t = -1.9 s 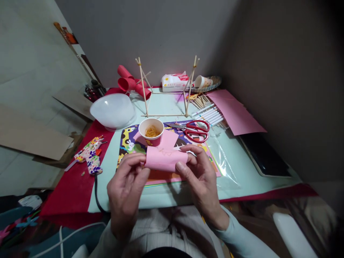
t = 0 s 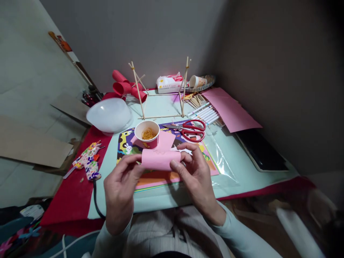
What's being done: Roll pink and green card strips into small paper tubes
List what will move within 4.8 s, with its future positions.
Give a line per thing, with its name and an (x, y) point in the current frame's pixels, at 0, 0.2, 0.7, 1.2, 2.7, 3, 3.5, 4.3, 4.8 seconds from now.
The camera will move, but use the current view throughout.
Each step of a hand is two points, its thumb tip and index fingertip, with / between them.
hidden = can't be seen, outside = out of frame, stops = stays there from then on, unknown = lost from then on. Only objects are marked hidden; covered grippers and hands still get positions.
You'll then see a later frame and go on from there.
pink paper tube: (161, 159) (158, 162) (149, 163) (117, 153) (143, 146) (144, 146) (130, 134) (129, 132) (137, 133)
red and white paper cup of rubber bands: (147, 135) (147, 135) (147, 135) (144, 135) (161, 101) stops
red-handled scissors: (186, 130) (186, 130) (186, 130) (186, 130) (186, 130) (186, 130) (182, 128) (174, 139) (170, 144)
right hand: (171, 159)/(177, 150) (170, 162)/(174, 151) (163, 164)/(167, 143) (158, 136)/(155, 136) (150, 141)/(156, 146) (171, 132)/(166, 131) (184, 134)/(183, 128) (170, 157)/(163, 129) (173, 156)/(163, 138)

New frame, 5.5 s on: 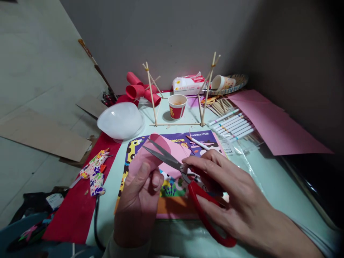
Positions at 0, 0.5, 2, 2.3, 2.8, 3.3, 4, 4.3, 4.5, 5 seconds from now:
pink paper tube: (148, 154) (150, 155) (189, 177) (187, 174) (177, 200) (151, 184) (155, 185) (158, 188) stops
red-handled scissors: (191, 178) (193, 178) (220, 154) (219, 149) (202, 173) (211, 184) (212, 190) (206, 193) stops
left hand: (154, 160)/(151, 166) (158, 161)/(150, 171) (207, 184)/(194, 177) (164, 198)/(161, 179) (198, 202)/(184, 170) (164, 183)/(158, 170) (170, 186)/(162, 175) (172, 186)/(166, 180) stops
right hand: (196, 186)/(185, 170) (198, 185)/(186, 169) (205, 184)/(213, 118) (210, 171)/(213, 119) (190, 202)/(192, 136) (201, 201)/(191, 174) (208, 199)/(190, 181) (204, 203)/(186, 182) (204, 202)/(189, 189) (197, 207)/(194, 201)

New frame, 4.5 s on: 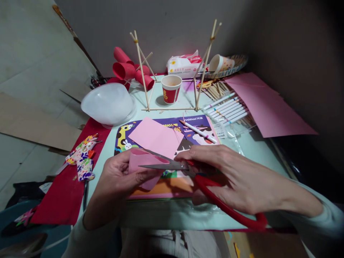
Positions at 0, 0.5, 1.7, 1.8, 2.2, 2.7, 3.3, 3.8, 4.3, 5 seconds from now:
pink paper tube: (147, 169) (147, 171) (145, 173) (146, 173) (148, 175) (149, 177) (153, 179) (159, 182) (162, 184) (151, 175)
red-handled scissors: (195, 172) (196, 173) hidden hidden (195, 173) (195, 174) (193, 174) (194, 174) (195, 176) (191, 139)
left hand: (163, 166)/(156, 163) (161, 166)/(155, 160) (149, 154)/(153, 157) (148, 155)/(152, 160) (151, 155)/(152, 161) (153, 156)/(156, 162) (157, 160)/(157, 171) (162, 160)/(163, 172) (166, 163)/(168, 176) (153, 165)/(153, 144)
right hand: (193, 181)/(179, 170) (186, 186)/(184, 181) unknown

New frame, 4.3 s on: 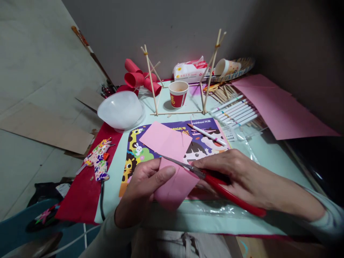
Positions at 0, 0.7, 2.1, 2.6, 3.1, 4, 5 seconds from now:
pink paper tube: (175, 184) (165, 175) (181, 178) (186, 179) (177, 183) (181, 220) outside
red-handled scissors: (206, 177) (200, 141) (211, 141) stops
left hand: (178, 164)/(179, 177) (167, 165)/(165, 146) (170, 183)/(176, 166) (160, 194)/(160, 169) (167, 188)/(170, 193) (141, 193)/(143, 194) outside/(181, 243)
right hand: (198, 176)/(195, 184) (204, 148)/(195, 135) (164, 195)/(183, 142) (167, 194)/(183, 143) (177, 207)/(193, 151) (216, 219)/(202, 209) (211, 231)/(219, 218)

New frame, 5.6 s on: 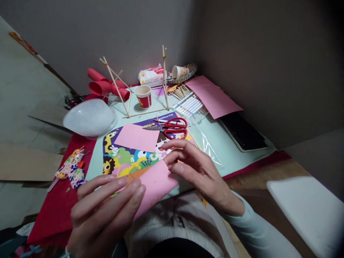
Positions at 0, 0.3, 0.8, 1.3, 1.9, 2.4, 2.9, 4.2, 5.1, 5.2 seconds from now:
pink paper tube: (152, 188) (153, 160) (145, 161) (138, 159) (135, 156) (134, 157) (145, 155) (127, 164) (119, 150) (123, 150)
red-handled scissors: (169, 128) (169, 128) (169, 128) (169, 128) (169, 128) (169, 128) (169, 128) (166, 130) (164, 139) (163, 143)
white pencil: (164, 121) (164, 121) (164, 121) (164, 121) (164, 121) (164, 121) (164, 121) (164, 121) (149, 148) (151, 151)
left hand: (134, 201)/(144, 195) (130, 172)/(122, 160) (137, 160)/(135, 161) (133, 162)/(131, 162) (133, 162)/(129, 163) (130, 160)/(123, 166) unknown
right hand: (167, 165)/(162, 151) (167, 152)/(171, 138) (160, 157)/(162, 145) (155, 156)/(156, 140) (149, 148)/(153, 137) (154, 144)/(154, 133) (147, 154)/(148, 124) (173, 131)/(165, 128) (157, 154)/(153, 137) (157, 158)/(153, 142)

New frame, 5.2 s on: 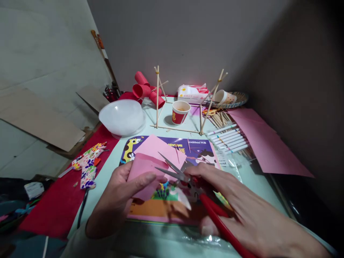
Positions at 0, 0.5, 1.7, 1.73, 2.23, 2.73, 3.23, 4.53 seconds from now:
pink paper tube: (147, 176) (152, 180) (133, 167) (140, 170) (157, 178) (161, 184) stops
red-handled scissors: (199, 189) (201, 195) (200, 161) (202, 158) (212, 189) (207, 196) stops
white pencil: (182, 197) (179, 212) (189, 150) (190, 147) (197, 157) stops
left hand: (160, 170)/(159, 170) (167, 178)/(167, 176) (142, 158)/(144, 151) (148, 160)/(150, 155) (168, 170)/(167, 166) (174, 180)/(170, 172) (174, 178)/(171, 173) (174, 180)/(172, 177)
right hand: (190, 215)/(186, 182) (195, 217)/(186, 188) (205, 167)/(196, 155) (206, 162)/(198, 152) (194, 204)/(204, 194) (189, 214)/(204, 202) (191, 209)/(203, 205) (192, 206)/(213, 214)

